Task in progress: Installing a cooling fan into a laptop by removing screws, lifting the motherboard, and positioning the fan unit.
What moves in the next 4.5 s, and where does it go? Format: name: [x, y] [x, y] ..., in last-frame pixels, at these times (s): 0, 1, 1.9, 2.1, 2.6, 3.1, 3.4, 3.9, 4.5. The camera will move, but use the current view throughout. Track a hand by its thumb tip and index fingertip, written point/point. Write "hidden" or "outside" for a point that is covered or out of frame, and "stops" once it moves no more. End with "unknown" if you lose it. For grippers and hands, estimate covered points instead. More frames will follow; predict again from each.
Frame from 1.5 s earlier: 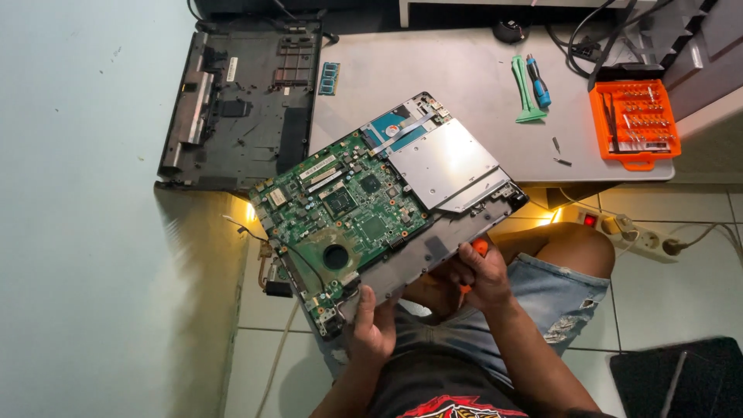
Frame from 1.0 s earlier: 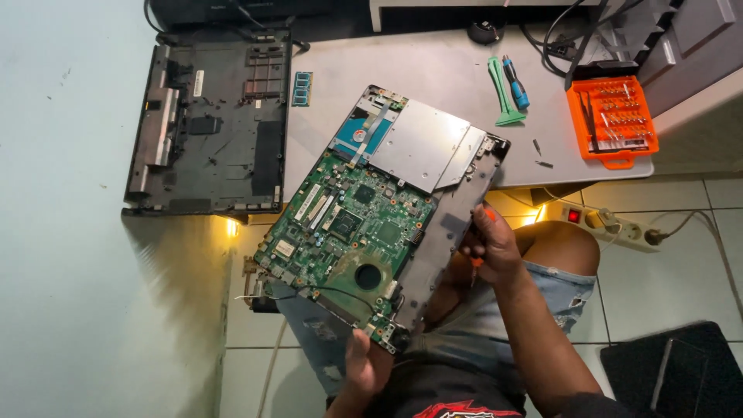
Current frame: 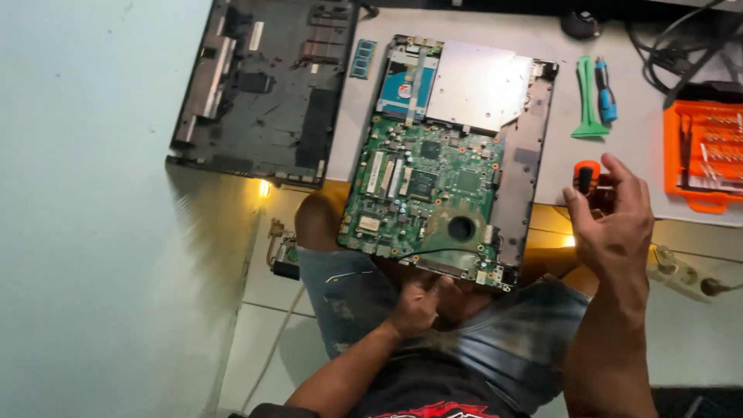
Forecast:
open laptop with exposed green motherboard: [450, 160] [441, 124] stops
orange and black screwdriver: [586, 186] hidden hidden hidden hidden [548, 152] stops
cooling fan with copper heat pipe: [287, 253] [297, 291] [294, 287] [290, 296] [271, 336] [326, 243] [361, 200] [385, 186] [426, 202]
thin black and white antenna cable: [406, 257] [406, 257] [406, 257] [406, 257] [406, 257] [406, 257] [406, 257] [436, 231] [507, 301]
left hand: [447, 283]/[454, 276] [300, 299]/[268, 302] [306, 306]/[267, 289] [305, 315]/[261, 300] [284, 363]/[227, 337] [325, 282]/[280, 203] [359, 238]/[323, 152] [383, 221]/[354, 136] [410, 230]/[406, 154]
right hand: [570, 195]/[603, 158] [525, 278]/[528, 273] [486, 269]/[489, 258] [483, 268]/[484, 256] [457, 274]/[456, 261] [441, 281]/[439, 277] [446, 284]/[444, 268] [447, 232]/[445, 215] [510, 292]/[512, 290]

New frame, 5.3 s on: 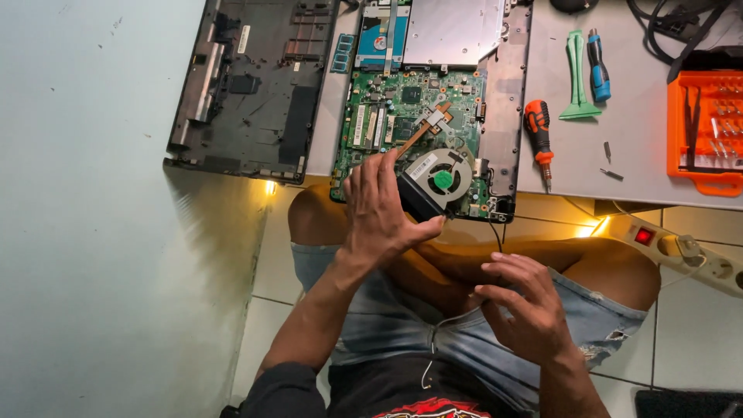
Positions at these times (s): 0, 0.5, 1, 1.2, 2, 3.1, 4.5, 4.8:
cooling fan with copper heat pipe: [440, 180] [440, 172] [442, 166] [443, 164] [445, 165] [434, 165] [449, 161] [445, 161]
thin black and white antenna cable: [478, 304] [480, 306] [479, 302] [478, 301] [493, 311] [610, 210] [567, 185] [588, 191]
left hand: [441, 217]/[397, 149] [455, 208]/[387, 157] [470, 196]/[396, 172] [475, 194]/[396, 173] [439, 221]/[435, 173] [438, 214]/[436, 173] [440, 213]/[444, 172] [437, 218]/[442, 171]
right hand: [478, 297]/[480, 293] [479, 299]/[479, 295] [475, 297]/[477, 291] [475, 295]/[476, 291] [493, 305]/[500, 303] [563, 202]/[578, 196] [514, 198]/[513, 181] [509, 194]/[513, 180]

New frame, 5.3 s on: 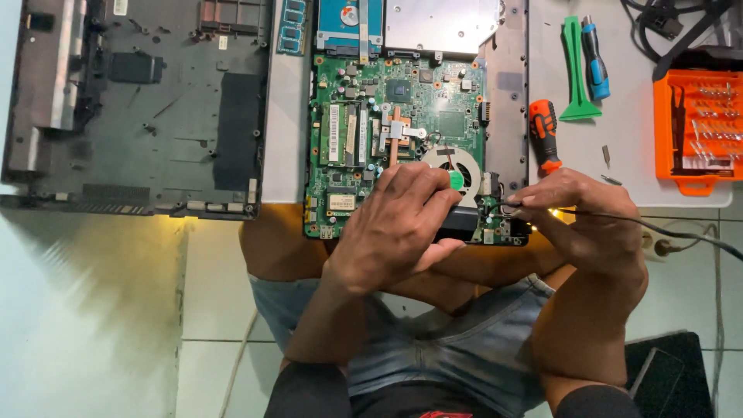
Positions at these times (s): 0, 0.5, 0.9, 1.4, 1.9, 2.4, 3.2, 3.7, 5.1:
thin black and white antenna cable: [621, 218] [635, 189] [603, 166] [565, 157] [518, 208] [496, 204] [425, 133] stops
left hand: [455, 242]/[453, 198] [458, 241]/[455, 198] [459, 238]/[459, 194] [462, 239]/[463, 193] [464, 241]/[462, 197] [465, 242]/[464, 198] [471, 251]/[468, 205] [406, 264]/[382, 190] [381, 247]/[372, 188]
right hand: [522, 220]/[531, 209] [516, 211]/[528, 194] [511, 198]/[520, 188] [514, 195]/[520, 185] [513, 196]/[520, 185] [505, 191]/[513, 180] [512, 183]/[513, 142] [503, 248]/[517, 200] [500, 229]/[510, 195]

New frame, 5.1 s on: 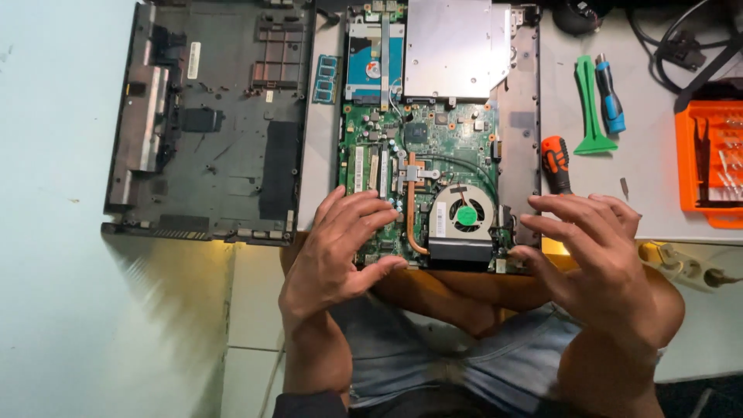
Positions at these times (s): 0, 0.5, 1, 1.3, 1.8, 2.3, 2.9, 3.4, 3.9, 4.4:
thin black and white antenna cable: [447, 158] [456, 161] [447, 163] [454, 159] [491, 129] [503, 160] [477, 157] [495, 166] [489, 175] [522, 156]
left hand: [403, 265]/[396, 214] [379, 245]/[373, 213] [382, 247]/[374, 217] [387, 246]/[381, 210] [398, 246]/[391, 212] [397, 245]/[389, 213] [412, 248]/[391, 213] [419, 251]/[393, 212] [416, 249]/[399, 212] [421, 250]/[404, 213]
right hand: [514, 254]/[522, 224] [467, 149]/[459, 129] [458, 149]/[448, 137] [468, 152]/[458, 140] [467, 148]/[470, 137] [468, 154]/[464, 137] [451, 162]/[444, 147] [469, 170]/[465, 156] [466, 200]/[472, 173] [493, 146]/[488, 131]

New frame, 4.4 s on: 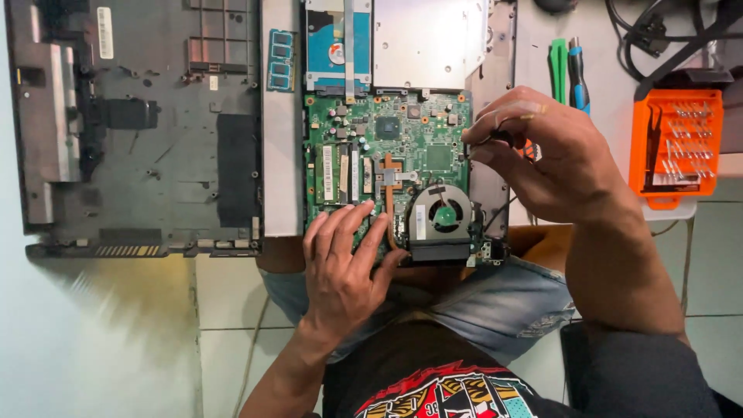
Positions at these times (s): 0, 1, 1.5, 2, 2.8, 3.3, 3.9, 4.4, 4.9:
thin black and white antenna cable: [499, 136] [429, 169] [417, 186] [412, 206] [406, 206] [400, 203] [394, 208] [391, 214] [390, 217]
left hand: [404, 251]/[386, 214] [388, 253]/[376, 231] [381, 252]/[372, 227] [376, 254]/[371, 236] [372, 249]/[357, 225] [347, 261]/[334, 253] [372, 256]/[358, 237] [390, 256]/[382, 234] [399, 259]/[386, 222]
right hand: [477, 154]/[474, 142] [463, 155]/[429, 157] [446, 178]/[414, 184] [443, 210]/[406, 210] [440, 202]/[413, 192] [426, 190]/[404, 177] [419, 198]/[397, 187] [407, 192]/[397, 191] [406, 196]/[399, 193]

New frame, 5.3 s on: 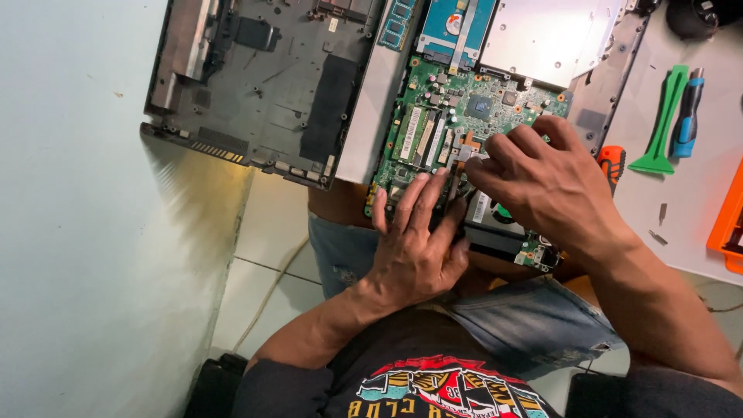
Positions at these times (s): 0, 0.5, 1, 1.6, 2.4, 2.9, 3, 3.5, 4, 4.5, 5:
thin black and white antenna cable: [467, 192] [467, 188] [470, 186] [464, 187] [462, 184] [465, 186] [464, 187] [502, 183] [493, 181] [475, 176] [478, 176]
left hand: [467, 240]/[462, 198] [478, 242]/[461, 196] [477, 236]/[459, 194] [477, 240]/[455, 195] [462, 233]/[450, 195] [429, 205]/[432, 192] [430, 202]/[430, 196] [420, 202]/[420, 199] [426, 213]/[425, 207] [430, 229]/[424, 227] [414, 261]/[412, 261]
right hand: [494, 171]/[484, 164] [498, 172]/[481, 161] [496, 178]/[482, 164] [492, 187]/[470, 163] [497, 184]/[474, 164] [488, 189]/[472, 178] [487, 188]/[475, 181] [558, 159]/[547, 156] [523, 177]/[512, 155] [503, 158]/[506, 153] [520, 173]/[506, 157]

